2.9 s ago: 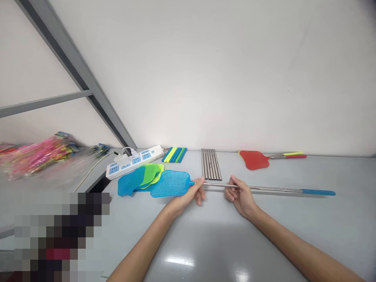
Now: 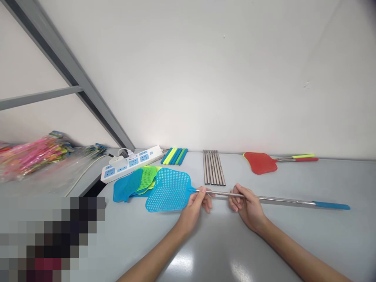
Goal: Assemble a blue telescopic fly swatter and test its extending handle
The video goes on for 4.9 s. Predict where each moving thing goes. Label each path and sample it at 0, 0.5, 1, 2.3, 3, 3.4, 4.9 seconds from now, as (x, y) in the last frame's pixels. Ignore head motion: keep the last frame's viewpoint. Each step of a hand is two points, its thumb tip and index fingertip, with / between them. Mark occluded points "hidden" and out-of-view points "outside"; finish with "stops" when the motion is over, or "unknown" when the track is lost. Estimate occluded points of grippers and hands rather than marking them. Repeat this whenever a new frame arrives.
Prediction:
blue telescopic fly swatter: (235, 195) (232, 202) (228, 207) (232, 207) (238, 201) (240, 200) (244, 203)
left hand: (205, 187)/(215, 195) (209, 198)/(213, 219) (210, 200)/(210, 227) (213, 199)/(215, 226) (204, 191)/(209, 198) (194, 181)/(198, 192) (203, 190)/(207, 208)
right hand: (238, 184)/(241, 202) (235, 191)/(242, 217) (232, 196)/(243, 226) (230, 197)/(237, 226) (235, 191)/(242, 215) (235, 191)/(240, 213) (235, 193)/(244, 220)

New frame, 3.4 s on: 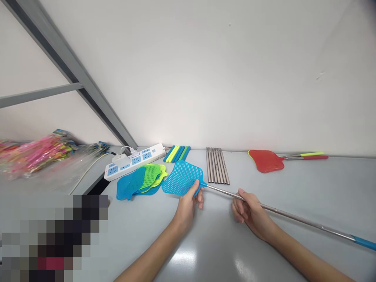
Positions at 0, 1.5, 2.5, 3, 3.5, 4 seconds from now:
blue telescopic fly swatter: (247, 200) (250, 203) (254, 206) (255, 205) (254, 205) (252, 204)
left hand: (198, 180)/(202, 191) (207, 189)/(211, 208) (212, 195)/(217, 216) (212, 195)/(217, 216) (211, 193)/(217, 215) (210, 191)/(217, 211)
right hand: (241, 190)/(246, 214) (241, 192)/(250, 221) (240, 192)/(249, 223) (240, 192)/(248, 222) (240, 191)/(247, 220) (238, 190)/(243, 217)

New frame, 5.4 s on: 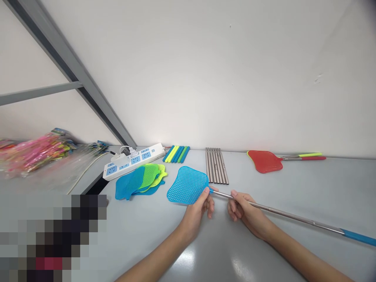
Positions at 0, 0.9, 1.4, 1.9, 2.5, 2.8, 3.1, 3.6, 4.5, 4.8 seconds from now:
left hand: (207, 188)/(216, 190) (212, 192)/(221, 189) (217, 198)/(222, 191) (223, 204)/(226, 196) (218, 197)/(227, 200) (218, 196)/(226, 197) (218, 195)/(226, 194) (217, 194)/(226, 192) (217, 194)/(225, 192) (221, 199)/(225, 196)
right hand: (234, 190)/(236, 212) (234, 191)/(238, 215) (235, 191)/(238, 214) (236, 188)/(238, 217) (234, 190)/(238, 218) (235, 189)/(237, 216) (233, 192)/(235, 214) (235, 190)/(234, 215) (233, 190)/(234, 214) (230, 196)/(232, 222)

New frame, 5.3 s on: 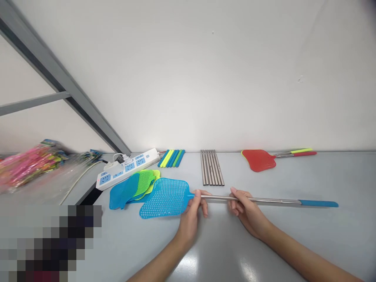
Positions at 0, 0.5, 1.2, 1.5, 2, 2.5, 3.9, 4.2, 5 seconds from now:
blue telescopic fly swatter: (231, 199) (229, 198) (228, 207) (229, 213) (231, 219) (228, 220) (204, 203) (202, 201) (209, 193)
left hand: (198, 192)/(209, 195) (185, 192)/(201, 203) (210, 201)/(214, 226) (211, 202)/(223, 236) (215, 209)/(236, 239) (214, 208)/(244, 234) (203, 192)/(221, 197) (195, 188)/(213, 195) (183, 183)/(189, 186)
right hand: (234, 189)/(239, 212) (248, 185)/(248, 207) (241, 189)/(239, 214) (236, 198)/(238, 230) (235, 205)/(241, 240) (235, 205)/(248, 241) (234, 188)/(248, 208) (232, 190)/(245, 211) (234, 188)/(244, 208)

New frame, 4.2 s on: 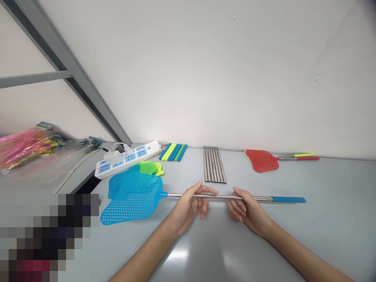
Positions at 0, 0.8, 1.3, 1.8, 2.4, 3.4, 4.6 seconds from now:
blue telescopic fly swatter: (206, 197) (213, 189) (212, 186) (219, 195) (221, 201) (220, 203) (221, 207)
left hand: (199, 183)/(217, 192) (187, 177)/(193, 181) (191, 168)/(192, 183) (187, 177)/(189, 191) (192, 186)/(194, 200) (192, 188)/(193, 202) (194, 189)/(196, 205)
right hand: (236, 189)/(248, 210) (238, 186)/(248, 207) (246, 174)/(249, 176) (261, 182)/(266, 200) (262, 184)/(267, 204) (262, 189)/(266, 208) (262, 190)/(263, 211)

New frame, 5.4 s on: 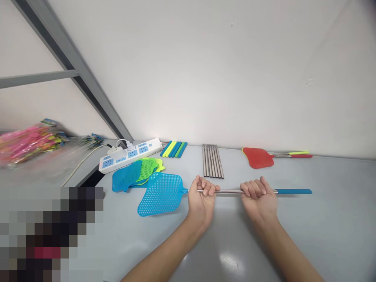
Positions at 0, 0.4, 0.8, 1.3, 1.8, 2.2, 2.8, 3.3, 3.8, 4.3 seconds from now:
blue telescopic fly swatter: (223, 192) (230, 188) stops
left hand: (199, 175)/(202, 188) (202, 175)/(206, 181) (196, 172)/(201, 178) (186, 173)/(194, 176) (187, 173)/(196, 174) (187, 173)/(198, 172) (188, 172)/(200, 170) (191, 173)/(201, 170) stops

